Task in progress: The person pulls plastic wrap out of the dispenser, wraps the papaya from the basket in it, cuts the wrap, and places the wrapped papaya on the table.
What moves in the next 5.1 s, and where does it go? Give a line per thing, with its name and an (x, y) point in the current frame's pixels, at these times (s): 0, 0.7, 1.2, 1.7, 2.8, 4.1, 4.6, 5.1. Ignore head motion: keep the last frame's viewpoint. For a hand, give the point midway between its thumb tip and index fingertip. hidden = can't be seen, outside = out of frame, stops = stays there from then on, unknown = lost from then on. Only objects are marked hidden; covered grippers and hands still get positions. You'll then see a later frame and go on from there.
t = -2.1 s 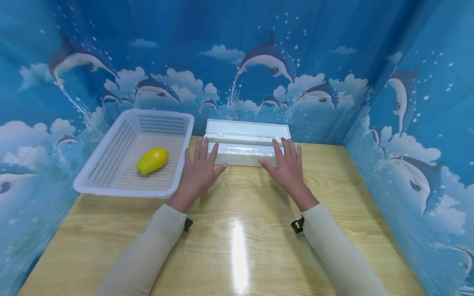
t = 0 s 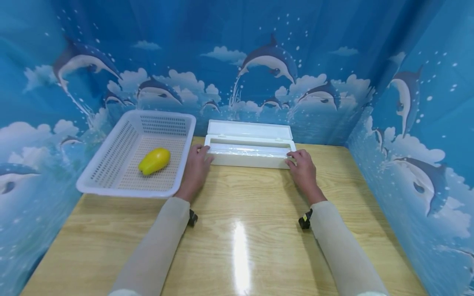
clear plastic wrap sheet: (249, 152) (249, 152) (249, 152) (249, 150) (251, 146) (253, 144) (253, 142) (254, 139)
left hand: (210, 151) (210, 149) (211, 147) (211, 144) (211, 140) (211, 131) (211, 127) (209, 123)
right hand: (286, 158) (287, 156) (288, 153) (289, 150) (290, 146) (295, 138) (297, 135) (299, 131)

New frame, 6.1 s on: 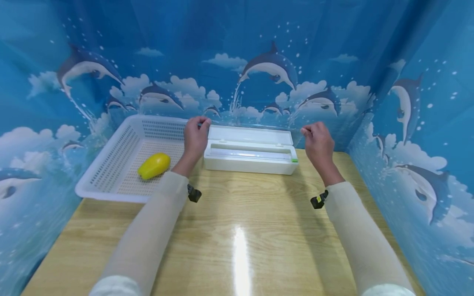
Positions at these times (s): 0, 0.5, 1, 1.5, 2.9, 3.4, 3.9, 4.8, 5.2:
clear plastic wrap sheet: (253, 141) (253, 139) (253, 137) (254, 135) (255, 128) (255, 124) stops
left hand: (208, 119) (207, 115) (206, 110) (206, 106) (204, 89) (205, 83) (204, 76) (202, 74) (197, 81)
right hand: (303, 129) (304, 126) (307, 122) (309, 118) (316, 102) (320, 95) (322, 89) (328, 84) (331, 90)

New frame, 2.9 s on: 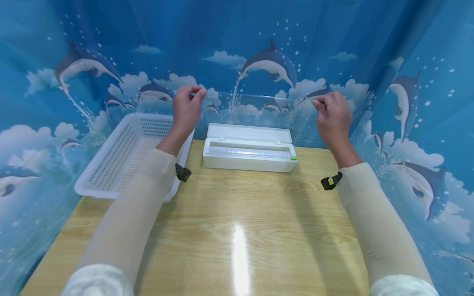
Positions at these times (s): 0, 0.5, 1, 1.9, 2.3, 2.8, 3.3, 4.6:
clear plastic wrap sheet: (254, 126) (255, 122) (256, 118) (256, 116) (256, 120) (256, 126) (256, 137) (247, 178)
left hand: (204, 87) (204, 81) (203, 74) (201, 72) (196, 79) (191, 93) (185, 115) (174, 193)
right hand: (315, 100) (319, 93) (321, 87) (327, 82) (330, 88) (336, 101) (338, 122) (333, 206)

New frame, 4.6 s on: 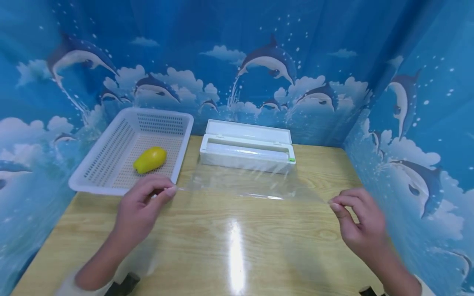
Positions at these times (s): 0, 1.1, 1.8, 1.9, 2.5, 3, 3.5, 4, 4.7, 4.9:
clear plastic wrap sheet: (248, 176) (243, 188) (241, 190) (240, 191) (242, 194) (242, 197) (240, 200) stops
left hand: (173, 190) (181, 215) (185, 222) (186, 223) (190, 224) (190, 228) (186, 236) (186, 237) (185, 243) (185, 245)
right hand: (334, 204) (304, 227) (291, 230) (290, 231) (290, 243) (288, 244) (284, 246) (284, 246) (283, 253) (283, 254)

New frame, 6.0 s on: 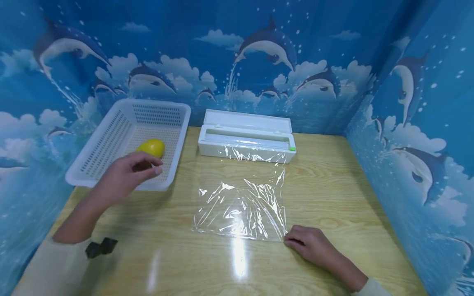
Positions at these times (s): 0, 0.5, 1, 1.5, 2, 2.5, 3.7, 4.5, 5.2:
yellow papaya: (150, 150) (150, 150) (150, 150) (150, 150) (149, 153) (150, 153) (152, 145) (177, 133) (217, 151)
left hand: (162, 167) (153, 136) (147, 135) (145, 142) (145, 150) (147, 151) (151, 141) (176, 129) (217, 150)

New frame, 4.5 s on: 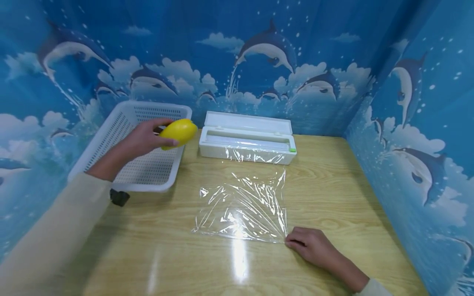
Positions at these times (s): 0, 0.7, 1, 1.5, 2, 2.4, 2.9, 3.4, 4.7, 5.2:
yellow papaya: (179, 134) (219, 152) (232, 162) (243, 174) stops
left hand: (177, 130) (218, 151) (232, 162) (243, 174) (244, 175) (243, 176) (243, 175) (241, 171) (210, 222) (200, 226)

